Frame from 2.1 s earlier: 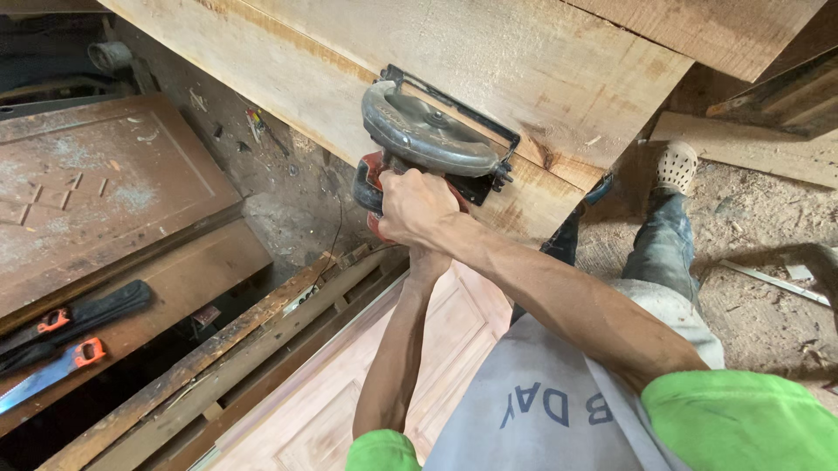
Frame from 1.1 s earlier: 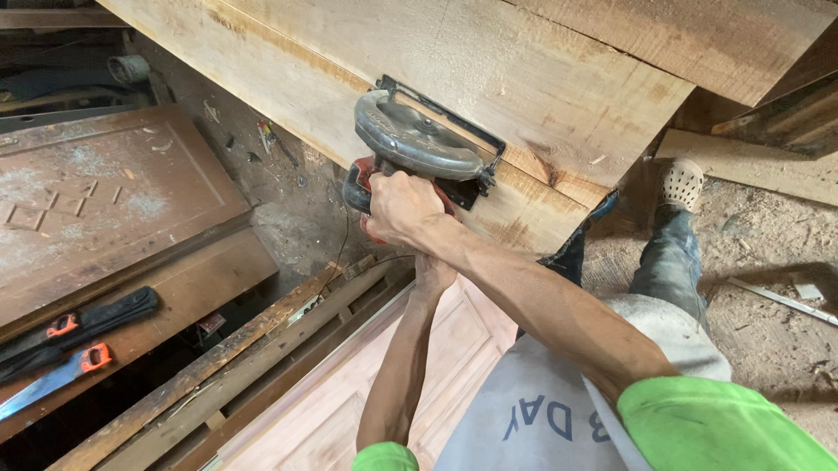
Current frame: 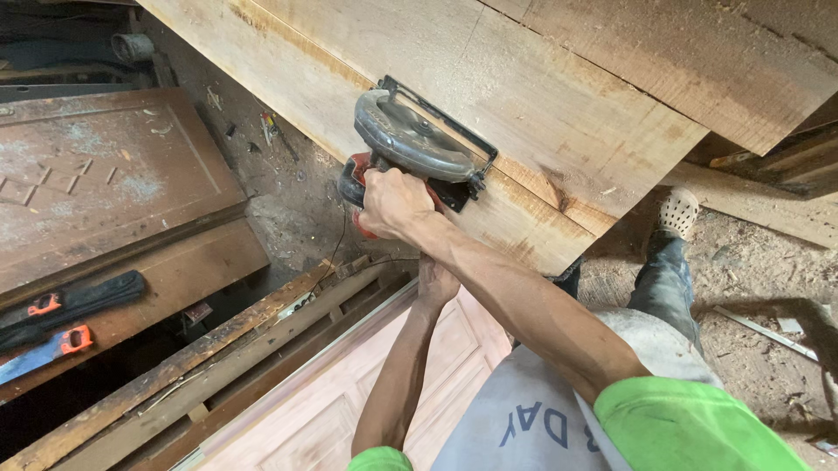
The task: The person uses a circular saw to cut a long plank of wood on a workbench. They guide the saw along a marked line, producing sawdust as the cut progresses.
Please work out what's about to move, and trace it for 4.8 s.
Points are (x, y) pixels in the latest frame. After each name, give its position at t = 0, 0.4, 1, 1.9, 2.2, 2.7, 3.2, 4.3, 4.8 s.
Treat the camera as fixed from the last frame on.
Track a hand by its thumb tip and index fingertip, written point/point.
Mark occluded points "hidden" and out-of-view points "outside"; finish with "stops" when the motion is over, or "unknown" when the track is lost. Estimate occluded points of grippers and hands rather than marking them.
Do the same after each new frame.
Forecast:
red and grey circular saw: (412, 148) (409, 145) (400, 137) (385, 123) (376, 118) (359, 122) (344, 119) (356, 137) (362, 142)
black power cord: hidden hidden hidden hidden hidden (454, 296) (393, 251) hidden hidden
left hand: (465, 258)/(454, 232) (467, 260)/(458, 239) (475, 261)/(459, 235) (479, 267)/(454, 233) (467, 257)/(439, 229) (545, 270)/(542, 264) (368, 263)/(363, 248) (338, 145)/(288, 126) (333, 147)/(284, 131)
right hand: (375, 212)/(380, 193) (364, 208)/(375, 189) (355, 197)/(366, 179) (356, 184)/(359, 175) (343, 170)/(346, 161) (305, 160)/(312, 128) (334, 136)/(332, 130) (329, 198)/(336, 176) (330, 203)/(336, 179)

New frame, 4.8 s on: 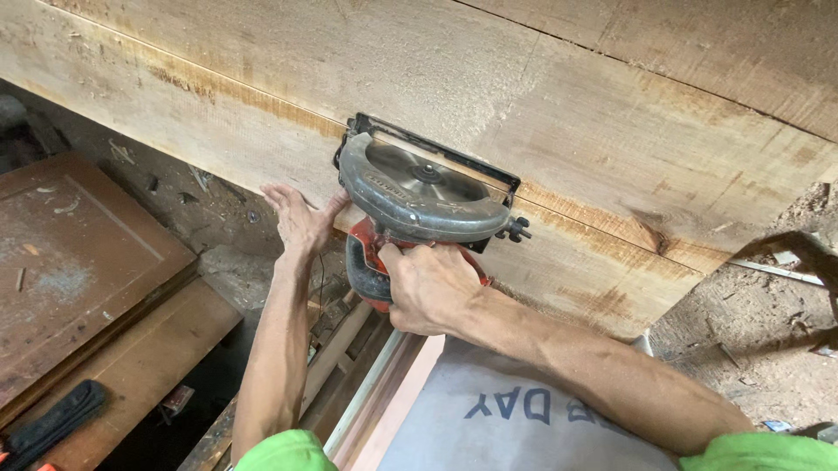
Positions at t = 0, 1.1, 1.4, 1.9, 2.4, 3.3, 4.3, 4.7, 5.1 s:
red and grey circular saw: (422, 203) (404, 195) (402, 193) (396, 190) (392, 187) (387, 187) (372, 176) (362, 169) (348, 162)
left hand: (349, 195)/(272, 184) (340, 189)/(280, 184) (344, 190)/(283, 182) (333, 202)/(301, 180) (332, 210)/(307, 188) (315, 204)/(336, 219) (326, 232)/(329, 228) (313, 225)/(315, 215) (303, 227)/(315, 218)
right hand: (405, 297)/(398, 259) (384, 283)/(380, 252) (380, 280)/(377, 252) (353, 284)/(369, 245) (354, 276)/(368, 244) (355, 273)/(363, 246) (340, 266)/(347, 239) (336, 260)/(337, 233) (321, 256)/(324, 227)

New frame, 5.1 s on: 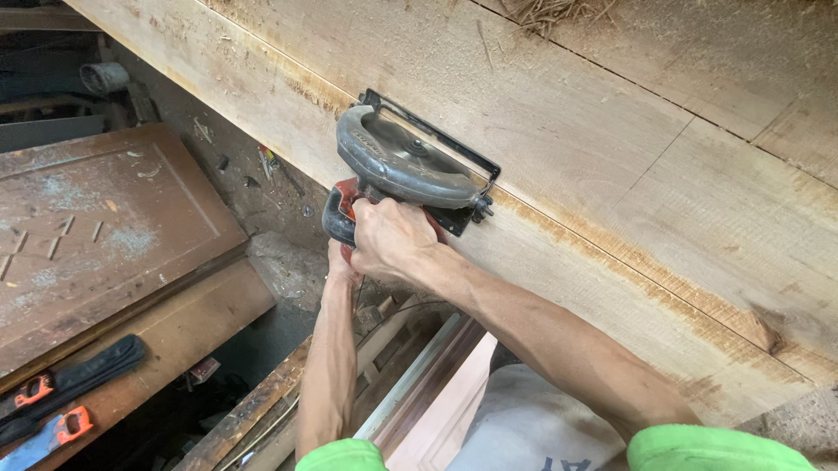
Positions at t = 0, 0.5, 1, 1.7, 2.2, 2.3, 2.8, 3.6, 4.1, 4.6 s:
red and grey circular saw: (405, 167) (392, 158) (380, 150) (377, 143) (375, 147) (374, 145) (356, 137) (335, 129) (322, 128) (315, 127)
left hand: (347, 223)/(359, 216) (353, 226)/(355, 215) (422, 237)/(405, 236) (408, 234)/(391, 235) (407, 239)/(390, 240) (401, 237)/(384, 238) (412, 233)/(393, 231) (428, 228)/(406, 223) (457, 240)/(442, 228) (449, 245)/(457, 234)
right hand: (365, 248)/(372, 223) (353, 238)/(362, 212) (336, 228)/(350, 206) (331, 218)/(344, 196) (336, 222)/(347, 201) (328, 223)/(347, 201) (313, 212)/(328, 187) (298, 212)/(308, 187) (294, 196)/(297, 185) (284, 192)/(288, 179)

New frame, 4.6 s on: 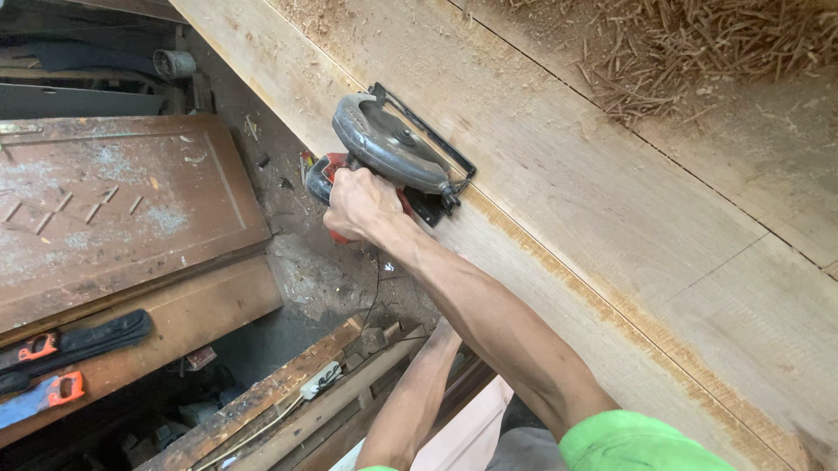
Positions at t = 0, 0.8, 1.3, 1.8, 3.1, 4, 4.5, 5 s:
red and grey circular saw: (388, 153) (378, 148) (375, 143) (377, 148) (383, 214) (349, 205) (363, 189) (367, 192)
left hand: (473, 279)/(482, 270) (472, 328)/(489, 323) (480, 283)/(460, 260) (480, 274)/(464, 260) (442, 355)/(439, 345) (358, 166)/(338, 150) (358, 171)/(323, 138) (351, 188)/(311, 136)
right hand: (346, 207)/(350, 195) (335, 204)/(340, 191) (332, 200)/(338, 191) (340, 184)/(341, 169) (372, 214)/(375, 202) (343, 223)/(345, 206) (339, 240)/(339, 219) (339, 246)/(342, 223)

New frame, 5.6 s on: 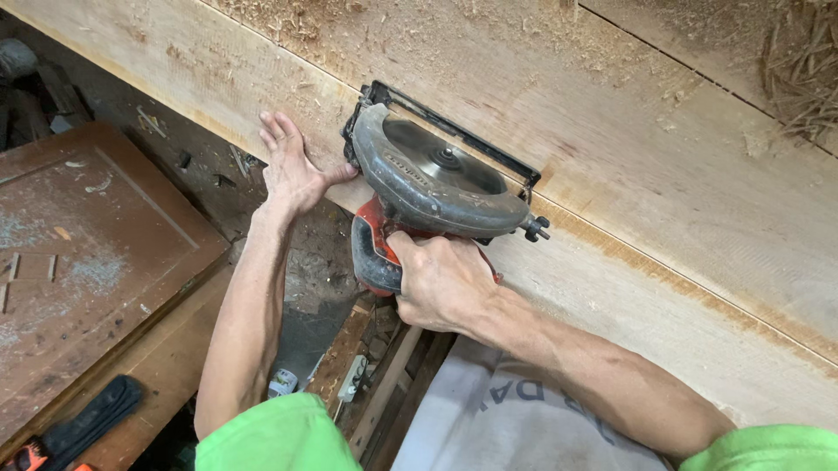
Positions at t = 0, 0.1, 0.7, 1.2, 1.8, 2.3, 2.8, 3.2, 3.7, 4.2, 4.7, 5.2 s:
red and grey circular saw: (432, 186) (431, 184) (421, 180) (409, 175) (398, 166) (380, 151) (372, 143) (365, 137) (356, 131) (345, 124) (345, 116) (334, 107)
left hand: (357, 175)/(270, 113) (356, 174)/(271, 114) (348, 169)/(277, 117) (339, 163)/(280, 117) (326, 154)/(286, 117) (310, 147)/(292, 117) (299, 142)/(292, 119) (286, 133)/(263, 119) (276, 127)/(289, 115) (403, 246)/(398, 240) (443, 211)/(432, 209) (449, 208)/(430, 209)
right hand: (416, 282)/(405, 253) (414, 279)/(402, 251) (400, 277)/(392, 249) (392, 277)/(385, 243) (374, 258)/(370, 230) (342, 244)/(347, 214) (330, 239)/(339, 208) (332, 229)/(332, 201) (331, 224)/(326, 201) (303, 217)/(311, 188) (300, 213)/(310, 182) (290, 202)/(302, 174)

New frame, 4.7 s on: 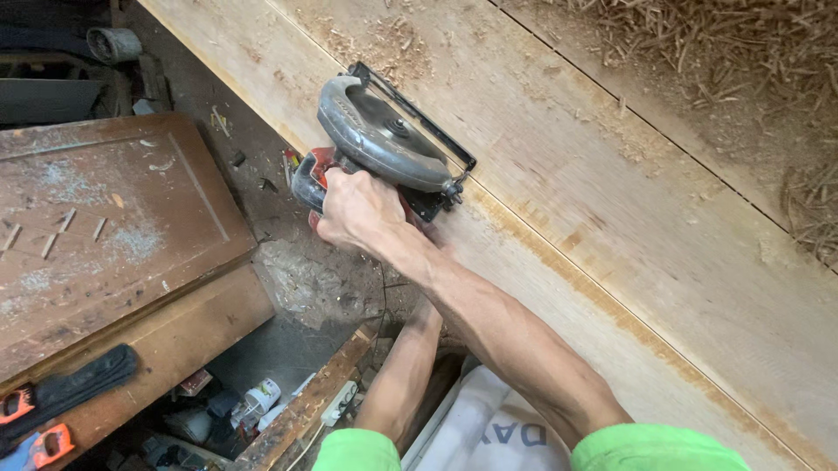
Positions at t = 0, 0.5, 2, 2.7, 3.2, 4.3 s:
red and grey circular saw: (381, 144) (374, 135) (371, 130) (362, 121) (354, 118) (348, 114)
left hand: (452, 246)/(443, 243) (459, 244)/(442, 243) (474, 224)/(408, 203) (477, 222)/(408, 201) (469, 242)/(408, 202) (449, 260)/(412, 206)
right hand: (324, 216)/(339, 193) (317, 205)/(334, 185) (322, 190)/(325, 176) (311, 185)/(316, 171) (309, 190)/(312, 179) (309, 200)/(309, 188)

